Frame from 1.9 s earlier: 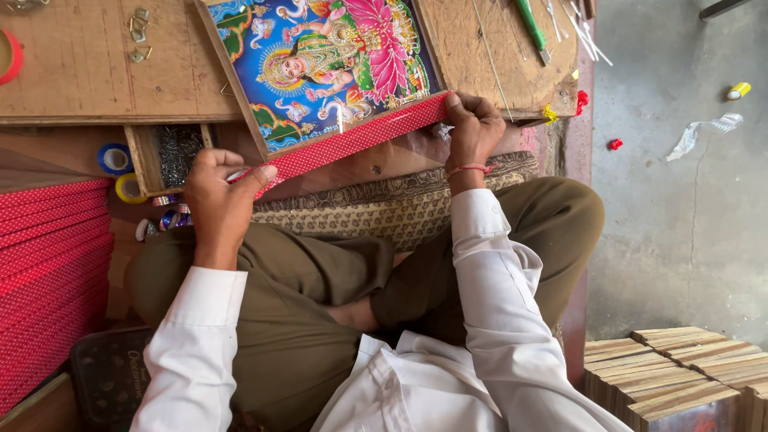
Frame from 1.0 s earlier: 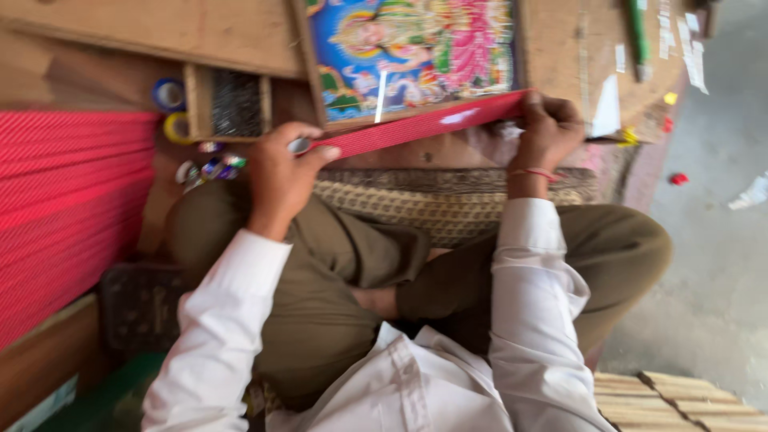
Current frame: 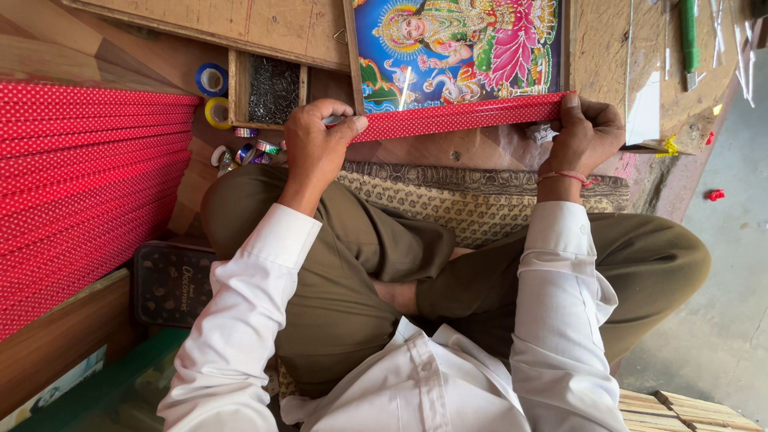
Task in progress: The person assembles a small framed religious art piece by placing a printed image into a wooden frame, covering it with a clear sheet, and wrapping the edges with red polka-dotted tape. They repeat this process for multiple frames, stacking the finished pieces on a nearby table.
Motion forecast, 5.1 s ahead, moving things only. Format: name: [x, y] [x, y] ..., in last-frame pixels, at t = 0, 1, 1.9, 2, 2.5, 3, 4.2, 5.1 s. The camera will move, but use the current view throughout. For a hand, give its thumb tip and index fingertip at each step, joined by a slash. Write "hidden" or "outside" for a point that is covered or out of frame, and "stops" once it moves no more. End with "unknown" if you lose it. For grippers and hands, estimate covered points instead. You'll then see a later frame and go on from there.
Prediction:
wooden framed goddess picture: [458, 46] [458, 46] [458, 46] [449, 27] [451, 28] [452, 32] [516, 48] [443, 149]
red polka-dotted tape: [458, 116] [446, 108] [444, 107] [445, 105] [454, 106] [457, 104] [502, 101] [417, 94]
left hand: [363, 120]/[349, 115] [369, 103]/[361, 102] [366, 105]/[354, 90] [365, 106]/[352, 71] [391, 116]/[377, 80] [387, 117]/[379, 74] [417, 99]/[412, 87] [419, 118]/[387, 85]
right hand: [573, 90]/[574, 107] [535, 89]/[563, 63] [522, 97]/[554, 81] [532, 88]/[546, 85] [533, 95]/[558, 51] [533, 101]/[559, 55] [523, 90]/[508, 79] [507, 131]/[481, 103]

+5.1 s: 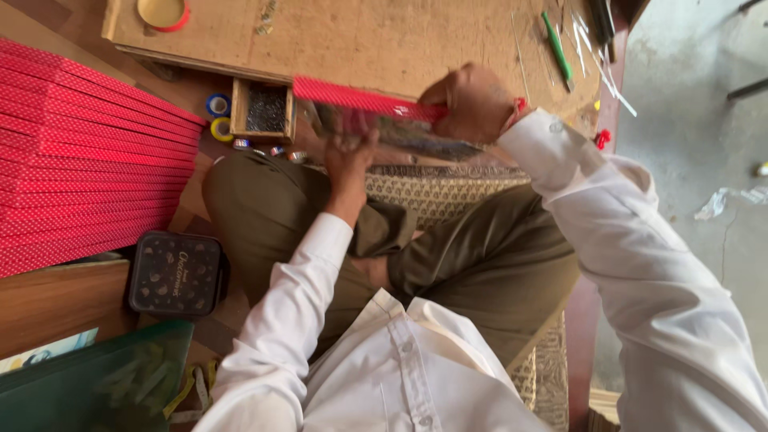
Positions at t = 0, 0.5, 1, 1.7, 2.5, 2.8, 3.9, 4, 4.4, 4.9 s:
wooden framed goddess picture: [390, 126] [421, 142] [426, 139] [410, 143] [389, 136] [389, 137] [418, 143] [395, 143] [403, 142] [404, 139]
red polka-dotted tape: [372, 102] [420, 126] [428, 127] [421, 124] [393, 123] [394, 124] [430, 129] [392, 127] [402, 133] [404, 128]
left hand: [377, 127]/[353, 111] [413, 140]/[401, 124] [405, 112]/[410, 122] [421, 109]/[409, 115] [328, 105]/[327, 110] [329, 104]/[327, 111] [405, 141]/[422, 117] [432, 143]/[457, 125] [494, 150]/[498, 131] [495, 134]/[490, 138]
right hand: [440, 124]/[419, 106] [438, 143]/[427, 122] [446, 140]/[454, 127] [421, 158]/[418, 127] [420, 148]/[418, 122] [417, 145]/[417, 124] [446, 138]/[461, 101] [498, 129]/[522, 107] [521, 138]/[517, 134] [512, 135]/[518, 126]

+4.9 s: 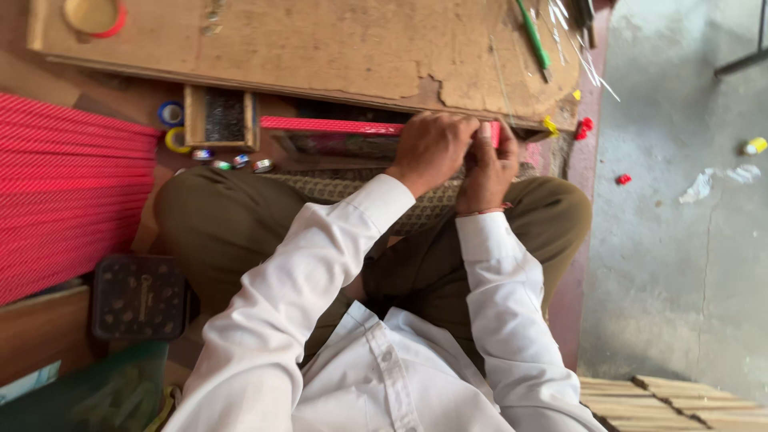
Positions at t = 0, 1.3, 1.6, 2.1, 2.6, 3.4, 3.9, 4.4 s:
wooden framed goddess picture: [374, 139] [364, 43] [357, 53] [365, 59] [363, 62] [364, 78] stops
red polka-dotted tape: [374, 127] [451, 33] [428, 57] [430, 88] [428, 97] [360, 137] stops
left hand: [469, 131]/[464, 135] [324, 127]/[331, 130] [322, 107]/[322, 112] [352, 138]/[339, 129] [413, 169]/[418, 152] [311, 139]/[287, 133] [309, 131]/[298, 122] [307, 123]/[299, 124]
right hand: [488, 129]/[495, 118] [439, 57]/[428, 60] [431, 110]/[418, 116] [430, 106]/[417, 109] [423, 107]/[415, 116] [441, 112]/[430, 117] [429, 134]/[433, 125] [430, 133]/[433, 131]

